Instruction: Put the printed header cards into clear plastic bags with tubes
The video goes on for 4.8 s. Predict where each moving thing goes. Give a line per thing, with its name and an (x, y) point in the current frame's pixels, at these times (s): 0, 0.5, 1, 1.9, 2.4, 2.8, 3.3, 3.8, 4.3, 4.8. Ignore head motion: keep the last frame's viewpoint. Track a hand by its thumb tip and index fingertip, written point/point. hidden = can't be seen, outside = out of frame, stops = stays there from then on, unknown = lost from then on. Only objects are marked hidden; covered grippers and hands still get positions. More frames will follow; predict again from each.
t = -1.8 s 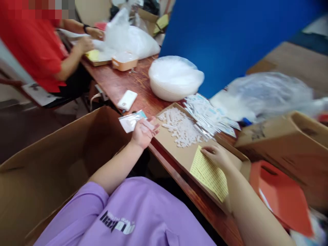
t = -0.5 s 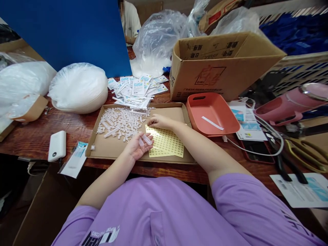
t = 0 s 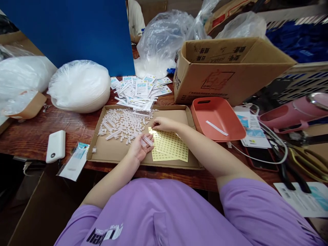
bunch of translucent plastic tubes: (147, 141) (147, 141) (146, 140) (141, 148) (143, 148) (144, 147) (148, 151) (162, 160) (170, 160) (169, 162)
left hand: (144, 134)/(150, 133) (144, 133)/(150, 133) (143, 134)/(149, 134) (144, 140)/(141, 142) (145, 141)/(143, 142) (142, 140)/(144, 142) (157, 158)/(162, 156) (146, 95)/(142, 94) (152, 99)/(146, 97) (148, 100)/(135, 94)
right hand: (153, 128)/(152, 129) (153, 128)/(154, 130) (154, 135)/(154, 136) (145, 151)/(143, 154) (146, 151)/(145, 151) (153, 140)/(151, 138) (141, 172)/(143, 169) (154, 172)/(154, 169) (161, 168)/(161, 165) (161, 173)/(159, 168)

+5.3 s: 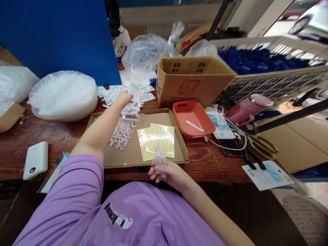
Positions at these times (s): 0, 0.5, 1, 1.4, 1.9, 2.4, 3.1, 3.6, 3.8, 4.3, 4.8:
bunch of translucent plastic tubes: (160, 159) (143, 163) (143, 166) (132, 161) (133, 160) (131, 160) (128, 159) (131, 160) (134, 154) (141, 151) (136, 148)
clear bag with printed header card: (135, 94) (135, 129) (139, 137) (124, 142) (125, 146) (139, 135) (128, 152) (130, 153) (133, 150) (135, 144) (130, 140)
white adhesive backing strip: hidden (134, 157) (135, 173) (135, 167) (133, 173) (168, 159) (158, 167) (160, 179) (162, 168) (164, 167) (156, 155)
left hand: (133, 97)/(133, 95) (128, 136)/(139, 135) (135, 173)/(143, 151) (129, 167)/(133, 148) (131, 173)/(132, 145) (117, 147)/(116, 135) (113, 145)/(117, 142) (113, 143)/(117, 139) (116, 143)/(117, 136) (130, 145)/(131, 139) (121, 136)/(122, 134)
right hand: (155, 168)/(152, 165) (142, 168)/(135, 171) (138, 167)/(135, 164) (141, 175)/(149, 147) (136, 165)/(135, 146) (145, 148)/(147, 143) (140, 168)/(136, 160) (140, 173)/(145, 156) (146, 166)/(156, 158) (144, 161)/(146, 145) (146, 161)/(148, 149)

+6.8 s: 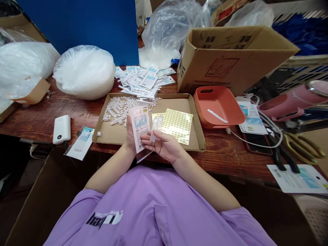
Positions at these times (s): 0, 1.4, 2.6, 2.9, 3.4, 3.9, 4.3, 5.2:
bunch of translucent plastic tubes: (156, 128) (187, 125) (147, 112) (153, 98) (140, 116) (149, 123) (146, 123) (144, 138)
clear bag with printed header card: (141, 128) (164, 139) (130, 108) (115, 92) (118, 105) (126, 113) (132, 112) (139, 121)
white adhesive backing strip: (145, 156) (132, 122) hidden hidden hidden hidden hidden (142, 147)
left hand: (130, 114)/(152, 123) (147, 138)/(151, 126) (119, 109)/(131, 103) (111, 106)/(121, 96) (111, 108)/(121, 98) (120, 114)/(131, 105) (133, 116)/(141, 109) (139, 131)/(147, 124)
right hand: (152, 132)/(148, 133) (164, 139)/(160, 133) (162, 117)/(154, 98) (175, 102)/(165, 75) (159, 116)/(147, 96) (163, 128)/(156, 112) (153, 128)/(148, 110) (144, 141)/(142, 125)

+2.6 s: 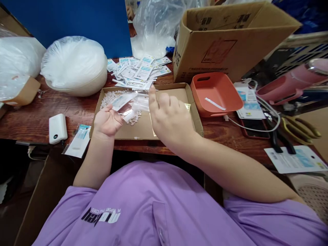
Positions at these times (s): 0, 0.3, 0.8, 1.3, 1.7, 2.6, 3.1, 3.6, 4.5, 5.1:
bunch of translucent plastic tubes: (141, 103) (146, 87) (134, 108) (145, 116) (143, 116) (141, 131) hidden hidden hidden hidden
clear bag with printed header card: (125, 102) (108, 85) (111, 99) (121, 107) (127, 106) (135, 115) (137, 119) (140, 123) (136, 128) (130, 129)
white adhesive backing strip: hidden hidden hidden hidden hidden (140, 141) (143, 147) (145, 148) (146, 154) (139, 153)
left hand: (114, 104)/(125, 96) (105, 101)/(114, 89) (105, 102)/(114, 92) (115, 109)/(125, 98) (128, 110)/(136, 102) (136, 125)/(143, 117) (137, 132)/(145, 123) (140, 132)/(147, 125) (138, 126)/(138, 122) (132, 127)/(134, 123)
right hand: (157, 108)/(148, 89) (169, 88)/(157, 60) (153, 107)/(139, 86) (160, 120)/(151, 103) (149, 121)/(143, 102) (141, 135)/(138, 119) (150, 132)/(140, 121) (151, 132)/(144, 124) (150, 133)/(139, 127) (143, 133)/(134, 128)

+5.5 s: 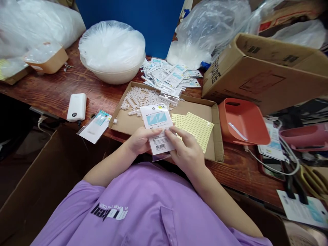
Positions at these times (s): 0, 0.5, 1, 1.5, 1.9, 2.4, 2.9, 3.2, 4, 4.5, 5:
clear bag with printed header card: (159, 128) (167, 129) (175, 134) (170, 142) (174, 141) (174, 140) (173, 139) (173, 139) (171, 141) stops
white adhesive backing strip: (162, 159) (172, 164) (169, 167) (166, 171) hidden hidden hidden hidden (225, 168) (252, 122) hidden
left hand: (163, 129)/(169, 125) (170, 131)/(174, 124) (179, 135)/(180, 132) (166, 158)/(167, 155) (171, 162)/(173, 158) (172, 160)/(177, 156) (174, 159)/(178, 155) (175, 159)/(179, 154) (162, 156)/(166, 150) (163, 156)/(165, 153) (164, 156)/(165, 149)
right hand: (171, 141)/(165, 130) (180, 148)/(178, 133) (181, 148)/(182, 135) (174, 156)/(181, 142) (162, 171)/(159, 169) (164, 168)/(162, 169) (165, 167)/(163, 166) (166, 167)/(165, 168) (244, 160)/(246, 163) (254, 118)/(252, 118) (176, 165)/(174, 145)

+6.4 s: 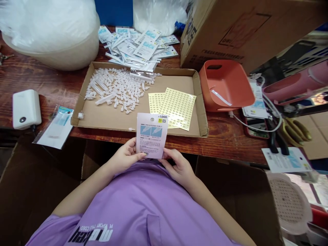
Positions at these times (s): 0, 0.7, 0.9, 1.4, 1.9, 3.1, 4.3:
clear bag with printed header card: (151, 136) (152, 129) (150, 129) (149, 128) (149, 127) stops
left hand: (147, 155)/(146, 142) (148, 149)/(150, 142) (145, 149)/(148, 143) (144, 149)/(145, 140) (145, 151)/(150, 145) (142, 149)/(149, 145) (142, 151)/(148, 143)
right hand: (162, 160)/(162, 148) (163, 154)/(165, 142) (163, 153)/(163, 142) (148, 165)/(144, 166) (144, 152)/(143, 151) (142, 144)/(143, 145) (140, 148)/(143, 150)

